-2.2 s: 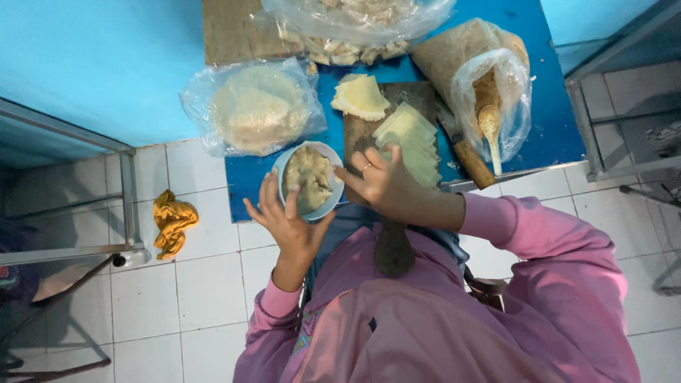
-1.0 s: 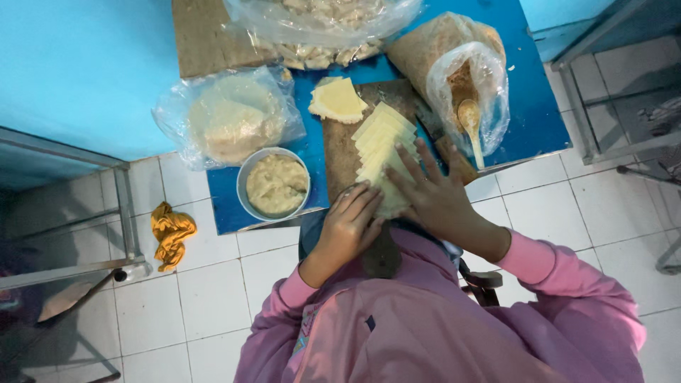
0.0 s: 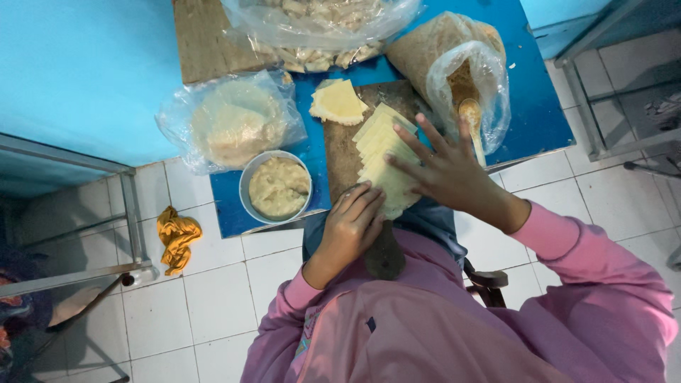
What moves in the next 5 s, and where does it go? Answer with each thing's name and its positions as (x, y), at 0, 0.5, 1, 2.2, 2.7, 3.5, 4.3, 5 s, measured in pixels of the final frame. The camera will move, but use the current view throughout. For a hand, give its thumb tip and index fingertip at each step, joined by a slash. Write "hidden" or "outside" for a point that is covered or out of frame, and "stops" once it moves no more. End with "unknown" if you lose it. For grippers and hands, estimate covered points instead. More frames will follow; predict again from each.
white plastic spoon: (472, 123) (472, 123) (472, 123) (472, 123) (472, 123) (471, 122) (492, 104) (495, 119)
left hand: (381, 216)/(383, 195) (380, 217)/(381, 194) (383, 189)/(375, 151) (382, 185)/(376, 153) (380, 183)/(374, 151) (373, 207)/(366, 205) (364, 207)/(357, 197) (366, 210)/(358, 195)
right hand: (411, 193)/(388, 158) (408, 171)/(393, 130) (414, 137)/(380, 144) (399, 149)/(382, 114) (418, 123)/(417, 79) (479, 140)/(504, 101) (516, 113)/(536, 89) (536, 119)/(557, 104)

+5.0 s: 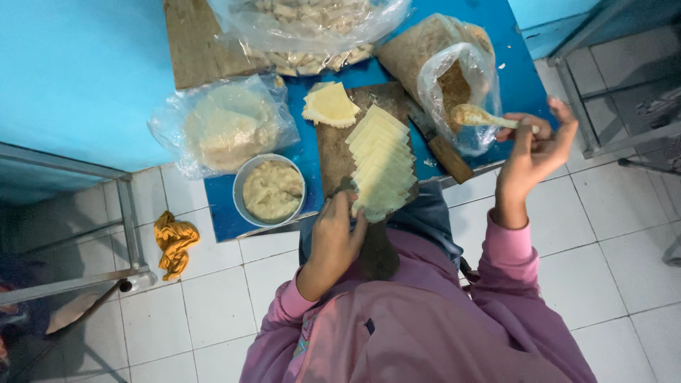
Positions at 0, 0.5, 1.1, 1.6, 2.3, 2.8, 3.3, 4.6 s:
white plastic spoon: (487, 119) (401, 194) (437, 175) (459, 106) stops
left hand: (361, 212)/(353, 197) (361, 213)/(355, 198) (362, 208)/(358, 203) (372, 215)/(372, 206) (373, 218)/(375, 203) (375, 220)/(377, 205) (373, 226)/(375, 208) (363, 207)/(369, 198)
right hand: (528, 118)/(548, 103) (431, 185)/(442, 161) (466, 192)/(461, 188) (408, 206)/(416, 173) (385, 209)/(400, 184) (386, 221)/(394, 196) (388, 211)/(392, 179) (384, 201)/(378, 175)

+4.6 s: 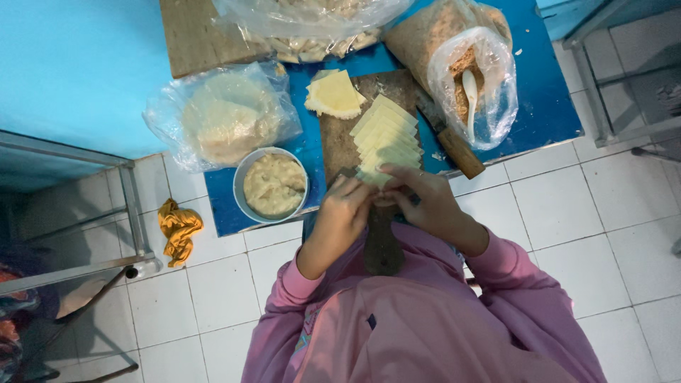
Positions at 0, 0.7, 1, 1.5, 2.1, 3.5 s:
thin pale yellow pastry wrapper: (379, 185) (372, 176) (371, 170) (374, 163) (390, 185) (321, 89)
left hand: (367, 200)/(374, 191) (367, 195)/(372, 187) (366, 186)/(371, 173) (368, 180)/(371, 161) (385, 191)/(358, 150) (379, 194)/(366, 164)
right hand: (389, 194)/(383, 167) (387, 191)/(376, 168) (396, 189)/(380, 167) (387, 180)/(379, 154) (393, 188)/(390, 131) (323, 102)/(312, 80)

